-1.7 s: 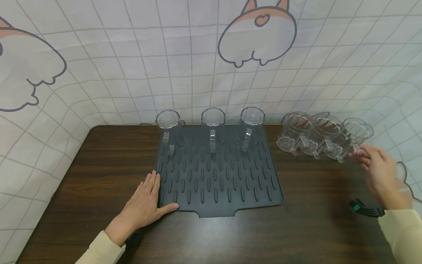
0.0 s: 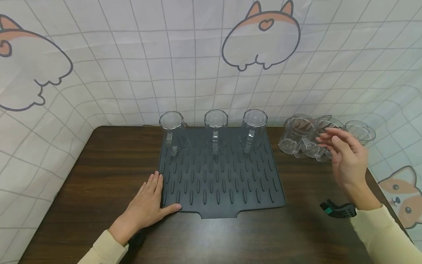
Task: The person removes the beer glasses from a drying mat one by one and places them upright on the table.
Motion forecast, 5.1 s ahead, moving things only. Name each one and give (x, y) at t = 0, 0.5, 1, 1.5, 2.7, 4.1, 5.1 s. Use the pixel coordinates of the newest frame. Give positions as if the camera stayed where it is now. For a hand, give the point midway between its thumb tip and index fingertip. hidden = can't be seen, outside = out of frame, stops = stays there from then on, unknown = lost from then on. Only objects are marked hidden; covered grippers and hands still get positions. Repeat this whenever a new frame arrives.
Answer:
right hand: (324, 134) (286, 138) (256, 143) (221, 145) (175, 140) (167, 144) (172, 149)

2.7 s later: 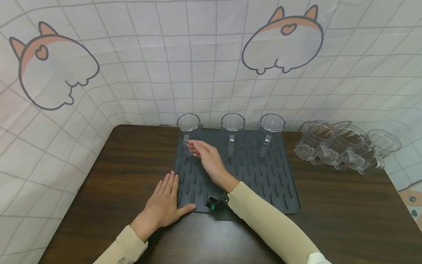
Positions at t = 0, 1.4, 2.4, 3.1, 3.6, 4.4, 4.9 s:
clear beer mug with handle: (190, 131) (190, 130) (191, 131) (199, 140) (218, 145) (244, 154) (256, 155)
right hand: (191, 142) (183, 145) (190, 150) (205, 163) (226, 169) (246, 178) (260, 179)

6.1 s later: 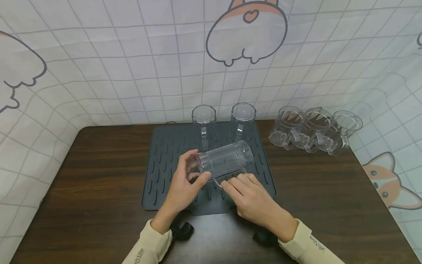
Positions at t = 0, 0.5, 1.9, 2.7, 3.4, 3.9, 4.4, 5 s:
clear beer mug with handle: (225, 160) (224, 161) (218, 155) (222, 157) (220, 156) (222, 156) (227, 155) (240, 151)
left hand: (203, 160) (203, 161) (196, 160) (200, 161) (199, 160) (200, 160) (193, 161) (175, 169)
right hand: (227, 183) (226, 185) (249, 167) (240, 167) (241, 166) (243, 167) (250, 165) (261, 164)

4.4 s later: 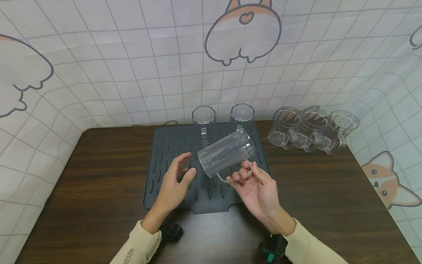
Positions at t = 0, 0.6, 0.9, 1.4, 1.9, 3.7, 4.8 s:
clear beer mug with handle: (226, 153) (238, 150) (251, 149) (269, 151) (288, 154) (348, 166) (346, 162)
left hand: (193, 160) (176, 169) (167, 175) (161, 183) (159, 187) stops
right hand: (248, 163) (259, 162) (271, 163) (284, 166) (298, 171) (350, 184) (350, 176)

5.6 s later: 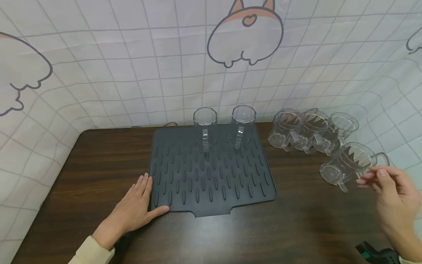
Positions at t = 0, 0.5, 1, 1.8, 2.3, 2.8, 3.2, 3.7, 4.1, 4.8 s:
right hand: (365, 168) (320, 160) (290, 152) (244, 143) (223, 138) (214, 135) (209, 136) (203, 136) (201, 139) (201, 143)

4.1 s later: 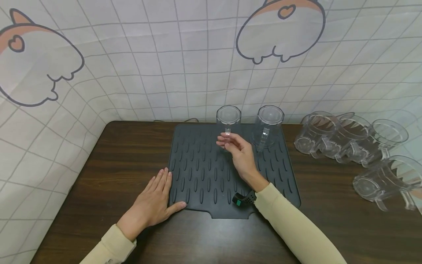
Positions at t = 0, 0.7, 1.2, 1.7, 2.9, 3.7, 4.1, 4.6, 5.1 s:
clear beer mug with handle: (228, 126) (228, 127) (232, 127) (233, 125) (244, 122) (249, 126) (250, 136) (248, 149) (246, 157)
right hand: (222, 138) (222, 142) (225, 143) (228, 142) (249, 147) (258, 154) (257, 162) (257, 173) (252, 181)

